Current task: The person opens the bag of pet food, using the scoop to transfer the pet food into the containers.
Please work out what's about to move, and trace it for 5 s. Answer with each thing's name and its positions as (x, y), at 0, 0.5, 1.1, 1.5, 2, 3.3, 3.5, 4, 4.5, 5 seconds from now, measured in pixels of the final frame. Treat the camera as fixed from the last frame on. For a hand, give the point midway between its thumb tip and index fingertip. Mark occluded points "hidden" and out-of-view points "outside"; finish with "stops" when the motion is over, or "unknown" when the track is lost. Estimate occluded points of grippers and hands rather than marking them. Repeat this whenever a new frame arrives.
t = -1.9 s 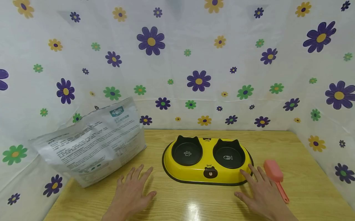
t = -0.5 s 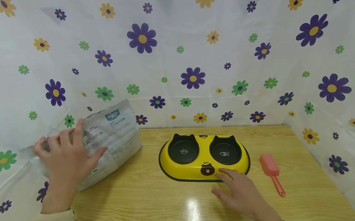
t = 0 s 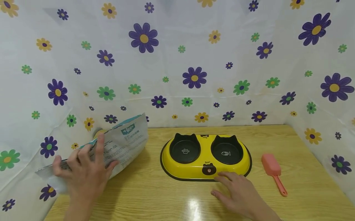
teal and white pet food bag: (100, 153) (108, 143) (114, 145) (118, 151) (119, 153) (125, 158) stops
left hand: (110, 145) (116, 137) (112, 135) (115, 143) (123, 152) (141, 175) (143, 177) (143, 187) (143, 184) (142, 179)
right hand: (205, 181) (202, 181) (194, 179) (183, 166) (165, 160) (156, 167) (156, 168) (156, 172) (157, 173) (158, 167)

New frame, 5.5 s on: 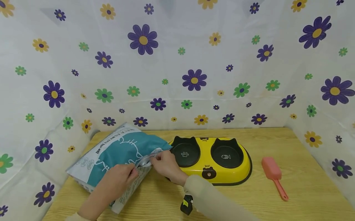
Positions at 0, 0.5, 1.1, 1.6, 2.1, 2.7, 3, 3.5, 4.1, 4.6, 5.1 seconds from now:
left hand: (132, 169) (127, 165) (129, 165) (129, 171) (124, 171) (119, 168) (120, 168) (125, 166) (128, 171) (114, 162) (117, 162)
right hand: (150, 160) (146, 159) (152, 162) (154, 161) (156, 159) (157, 163) (156, 160) (158, 157) (163, 160) (158, 162) (159, 163)

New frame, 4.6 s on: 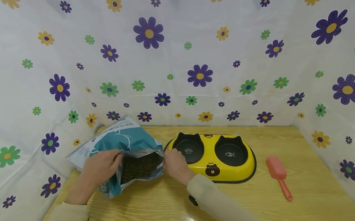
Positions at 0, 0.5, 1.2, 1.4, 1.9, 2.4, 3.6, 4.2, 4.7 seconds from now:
pink plastic scoop: (277, 171) (277, 171) (277, 171) (277, 171) (277, 171) (277, 171) hidden (223, 165) (175, 173)
right hand: (162, 158) (163, 158) (215, 161) (240, 164) (267, 176) (267, 179) unknown

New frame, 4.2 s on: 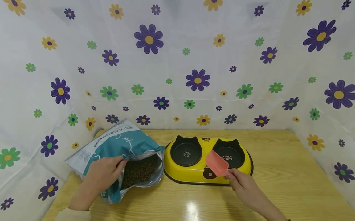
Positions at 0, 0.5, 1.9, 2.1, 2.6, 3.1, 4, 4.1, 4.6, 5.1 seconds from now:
pink plastic scoop: (220, 166) (173, 174) (155, 173) (153, 175) (153, 175) (154, 175) (155, 173) (159, 172) (193, 154) (197, 150)
right hand: (216, 172) (177, 177) (157, 175) (154, 177) (153, 178) (155, 181) (159, 181) (163, 180) (192, 164) (196, 157)

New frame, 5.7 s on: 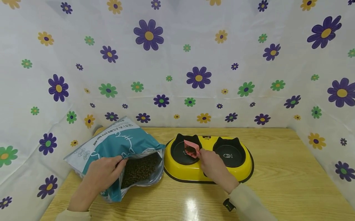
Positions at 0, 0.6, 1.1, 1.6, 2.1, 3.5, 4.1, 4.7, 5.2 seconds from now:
pink plastic scoop: (193, 150) (194, 147) (196, 147) (187, 155) (166, 174) (155, 172) (154, 173) (152, 172) (151, 172)
right hand: (192, 155) (195, 153) (195, 153) (187, 162) (170, 175) (154, 173) (153, 176) stops

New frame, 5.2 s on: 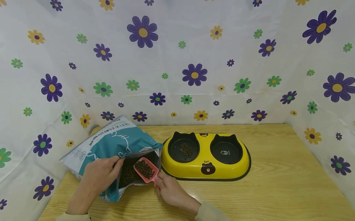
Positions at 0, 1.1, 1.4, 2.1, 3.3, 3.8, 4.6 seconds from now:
pink plastic scoop: (148, 171) (184, 158) (192, 149) (192, 149) (193, 144) (194, 148) (164, 175)
right hand: (150, 177) (184, 166) (190, 157) (188, 155) (193, 154) (192, 156) (170, 174)

